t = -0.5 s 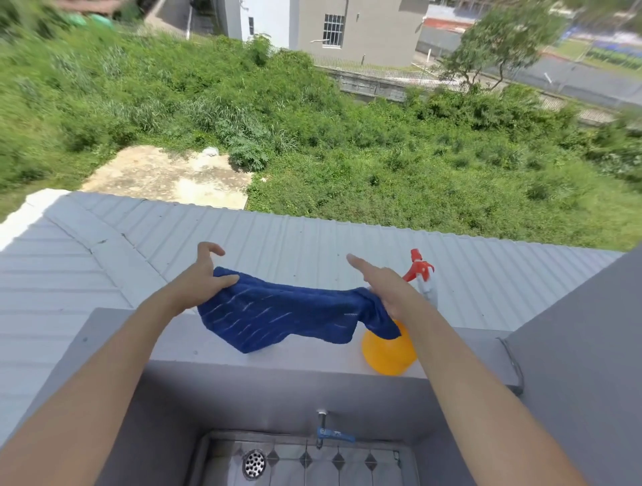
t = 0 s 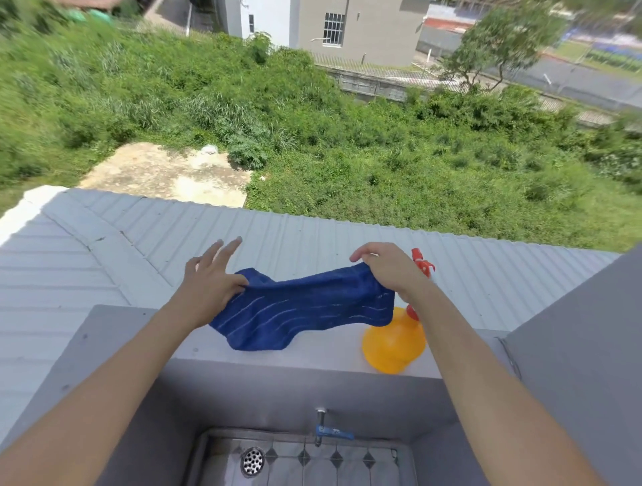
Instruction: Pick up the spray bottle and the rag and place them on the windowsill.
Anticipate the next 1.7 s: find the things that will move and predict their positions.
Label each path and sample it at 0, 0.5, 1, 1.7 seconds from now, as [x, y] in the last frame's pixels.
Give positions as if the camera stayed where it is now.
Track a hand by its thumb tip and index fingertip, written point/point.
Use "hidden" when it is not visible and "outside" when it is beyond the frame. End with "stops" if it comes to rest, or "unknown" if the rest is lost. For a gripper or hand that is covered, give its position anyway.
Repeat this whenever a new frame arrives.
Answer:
dark blue striped rag: [299, 304] [279, 298] [302, 291] [305, 278]
left hand: [237, 288]/[242, 291] [253, 270]/[229, 284] [281, 270]/[296, 276] [275, 270]/[276, 263]
right hand: [368, 253]/[351, 263] [351, 258]/[359, 273] [299, 298]/[307, 287] [348, 268]/[328, 258]

